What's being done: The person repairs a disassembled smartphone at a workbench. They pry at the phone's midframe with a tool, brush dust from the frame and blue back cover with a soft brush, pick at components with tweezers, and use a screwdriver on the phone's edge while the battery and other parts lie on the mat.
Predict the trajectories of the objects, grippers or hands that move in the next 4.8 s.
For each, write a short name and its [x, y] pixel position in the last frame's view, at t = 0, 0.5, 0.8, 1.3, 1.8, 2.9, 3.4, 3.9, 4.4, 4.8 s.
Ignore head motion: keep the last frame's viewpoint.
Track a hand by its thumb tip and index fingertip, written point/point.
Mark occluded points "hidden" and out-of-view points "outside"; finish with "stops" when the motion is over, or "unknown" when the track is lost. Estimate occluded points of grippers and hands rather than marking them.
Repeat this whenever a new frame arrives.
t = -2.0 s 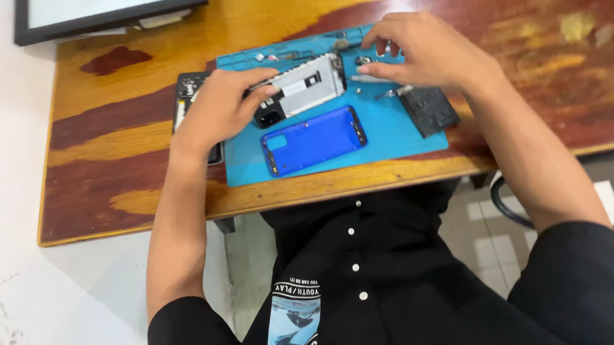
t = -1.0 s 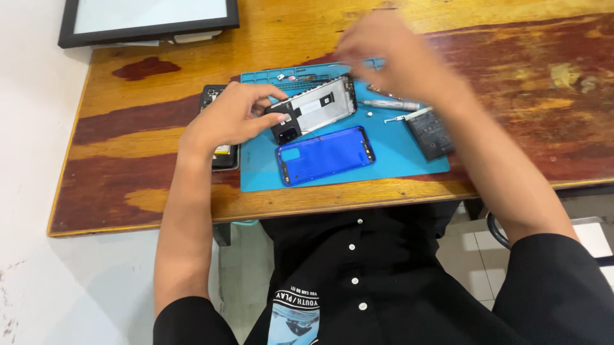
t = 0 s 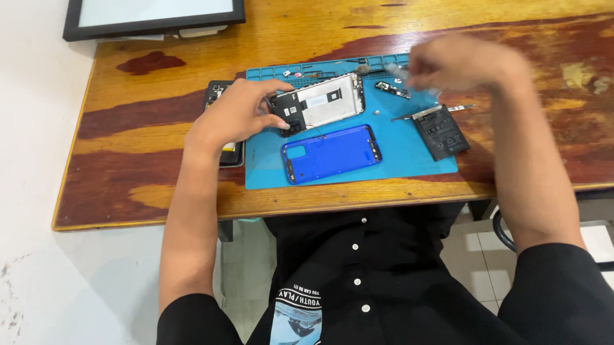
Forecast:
phone midframe with exposed board: [318, 104] [307, 99] [302, 101] [301, 93] [282, 110] [306, 98] [312, 100] [319, 111] [323, 102] [323, 103]
black motherboard cover plate: [288, 113] [288, 113] [288, 113] [288, 113] [288, 113] [288, 113] [288, 113] [303, 102] [407, 76] [405, 73]
silver screwdriver: [408, 77] [297, 119] [285, 115] [268, 114] [252, 113] [293, 113] [291, 104] [320, 85] [427, 49] [404, 86]
left hand: [286, 127]/[293, 88] [283, 94]/[297, 87] [280, 90]/[293, 89] [280, 87]/[290, 87] [274, 86]/[281, 89] [276, 86]/[286, 86] [275, 91]/[289, 83] [284, 92]/[293, 86] [294, 99]/[296, 86] [295, 100]/[296, 88]
right hand: [405, 84]/[413, 81] [308, 120]/[313, 105] [299, 115]/[305, 101] [284, 114]/[310, 112] [283, 116]/[283, 85] [291, 120]/[306, 117] [289, 115]/[298, 122] [310, 102]/[314, 106] [409, 69]/[421, 71] [400, 92]/[405, 72]

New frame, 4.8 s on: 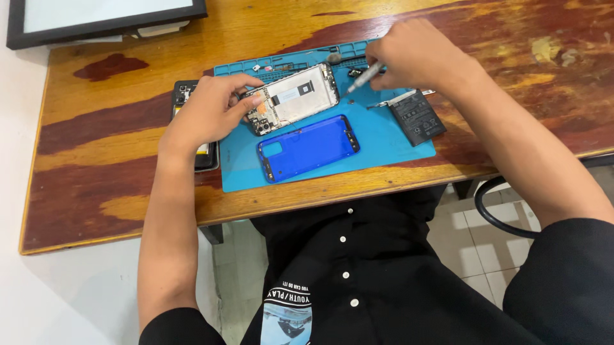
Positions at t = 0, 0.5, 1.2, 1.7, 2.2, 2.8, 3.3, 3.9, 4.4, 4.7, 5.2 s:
black motherboard cover plate: [371, 61] [367, 57] [389, 51] [408, 70] stops
silver screwdriver: [366, 76] [375, 84] [420, 39] [424, 49] [424, 57] [422, 56] [425, 52] [428, 48] [434, 48] stops
flat metal pry tool: [401, 99] [401, 99] [401, 99] [401, 99] [401, 99] [401, 99] [401, 99] [401, 99] [401, 99] [379, 102] [403, 64]
left hand: [260, 98]/[261, 84] [258, 98]/[260, 83] [262, 98]/[261, 83] [263, 98]/[264, 84] [258, 92]/[263, 89] [269, 108]/[261, 87] [271, 108]/[263, 89] [271, 111]/[264, 90] stops
right hand: [368, 81]/[371, 59] [371, 80]/[383, 66] [397, 49]/[405, 53] [416, 63]/[421, 62] [424, 64]/[430, 46] [408, 47]/[412, 35] [408, 54]/[405, 42] [427, 51]/[421, 34] [396, 105]/[388, 88] [385, 109]/[380, 97] [394, 61]/[399, 54]

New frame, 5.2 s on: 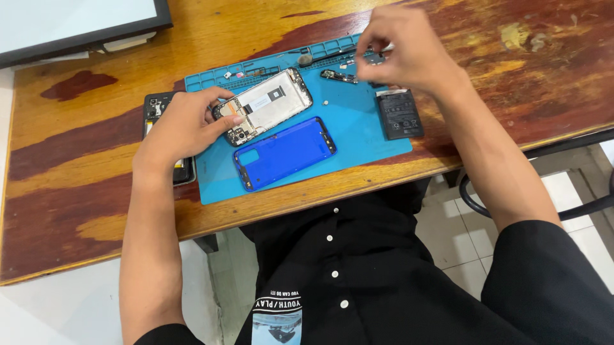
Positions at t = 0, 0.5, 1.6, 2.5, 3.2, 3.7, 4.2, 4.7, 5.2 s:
phone midframe with exposed board: [266, 105] [264, 105] [258, 107] [256, 110] [263, 105] [257, 96] [216, 76] [145, 76] [172, 48]
flat metal pry tool: [365, 63] [332, 73] [247, 82] [246, 71] [270, 68] [275, 65] [258, 81] [280, 94] [285, 99]
left hand: [241, 121]/[232, 98] [235, 107]/[233, 96] [242, 122]/[232, 93] [241, 121]/[230, 92] [236, 115]/[230, 91] [243, 125]/[226, 75] [186, 54]/[199, 30] [66, 39]/[123, 25] outside/[150, 1]
right hand: [359, 60]/[363, 53] [340, 69]/[346, 42] [230, 101]/[235, 101] [222, 87]/[228, 96] [265, 79]/[272, 67] [260, 67]/[272, 62] [236, 87]/[251, 101] [273, 102]/[273, 93] unknown

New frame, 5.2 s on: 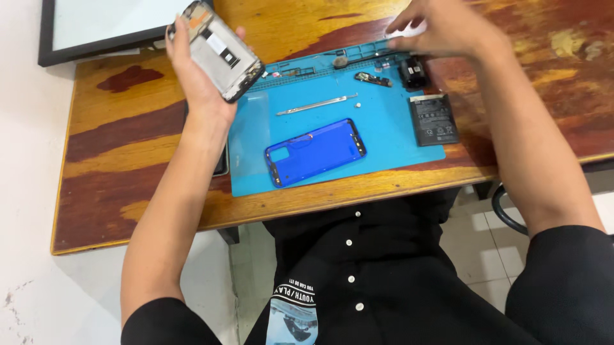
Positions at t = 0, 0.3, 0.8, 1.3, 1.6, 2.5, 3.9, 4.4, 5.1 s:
phone midframe with exposed board: [218, 51] [257, 57] [271, 75] [266, 77] [265, 78] [250, 71] [277, 88] [287, 96] [295, 102]
black-handled soft brush: [376, 57] [387, 59] [347, 36] [321, 97] [320, 103] [333, 97] [333, 76] [314, 97] [315, 87]
left hand: [168, 7]/[202, 7] [219, 14]/[258, 16] [203, 41]/[259, 8] [206, 54]/[263, 22] [212, 50]/[277, 37] [266, 59]/[261, 34] [220, 46]/[283, 24] [228, 54]/[288, 30] [234, 61]/[300, 39]

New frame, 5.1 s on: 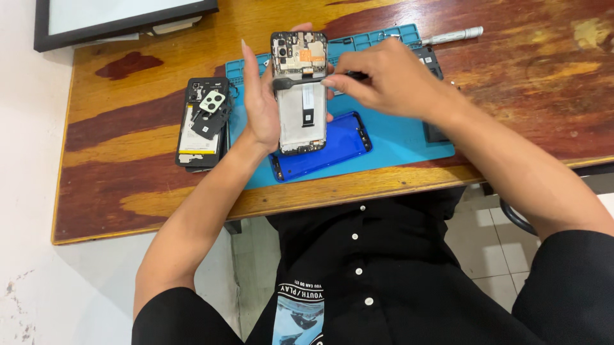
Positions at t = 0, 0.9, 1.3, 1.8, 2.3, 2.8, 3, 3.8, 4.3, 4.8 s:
phone midframe with exposed board: [300, 93] [288, 87] [294, 86] [290, 83] [276, 72] [271, 67] [261, 67] [271, 97] [294, 129] [297, 145]
blue phone back cover: [325, 149] [325, 149] [325, 149] [325, 149] [325, 149] [325, 149] [325, 149] [377, 21] [370, 30] [363, 31]
black-handled soft brush: [324, 80] [340, 52] [340, 50] [344, 51] [348, 52] [328, 122] [338, 91] outside [411, 1] [399, 3]
left hand: [236, 48]/[306, 25] [225, 42]/[292, 17] [229, 46]/[299, 21] [235, 43]/[298, 21] [250, 41]/[299, 34] [278, 43]/[285, 29] [261, 35]/[266, 27] [286, 60]/[274, 52] [303, 98]/[284, 75] [298, 108]/[285, 100]
right hand: [330, 88]/[340, 83] [348, 53]/[363, 53] [347, 60]/[361, 57] [357, 53]/[372, 50] [350, 71]/[361, 60] [331, 147]/[320, 104] [339, 111]/[339, 79] outside [405, 8]/outside [400, 14]/[414, 17]

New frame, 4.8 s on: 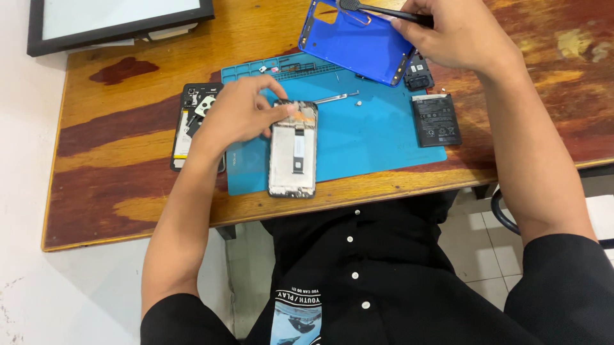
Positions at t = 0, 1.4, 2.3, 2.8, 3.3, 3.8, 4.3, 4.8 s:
phone midframe with exposed board: [293, 149] [300, 166] stops
blue phone back cover: [357, 38] [262, 86] [245, 88] [265, 97] [249, 103] [251, 100] [254, 99] [274, 119]
black-handled soft brush: [391, 12] [318, 51] [455, 26] [522, 39] [318, 78] [336, 48] [374, 29] [388, 20]
black phone battery: [436, 120] [436, 120] [436, 120] [427, 76] [279, 41] [278, 49] [304, 52] [321, 55]
left hand: [293, 113]/[281, 105] [200, 42]/[272, 25] [184, 40]/[255, 17] [224, 48]/[279, 28] [187, 54]/[270, 16] [193, 42]/[279, 10] [197, 46]/[280, 14] [245, 70]/[302, 51]
right hand: [392, 23]/[406, 25] [329, 67]/[328, 63] [422, 57]/[460, 46] [445, 74]/[492, 71] [287, 80]/[329, 82] [280, 78]/[321, 67] [306, 43]/[351, 27] [324, 39]/[371, 25]

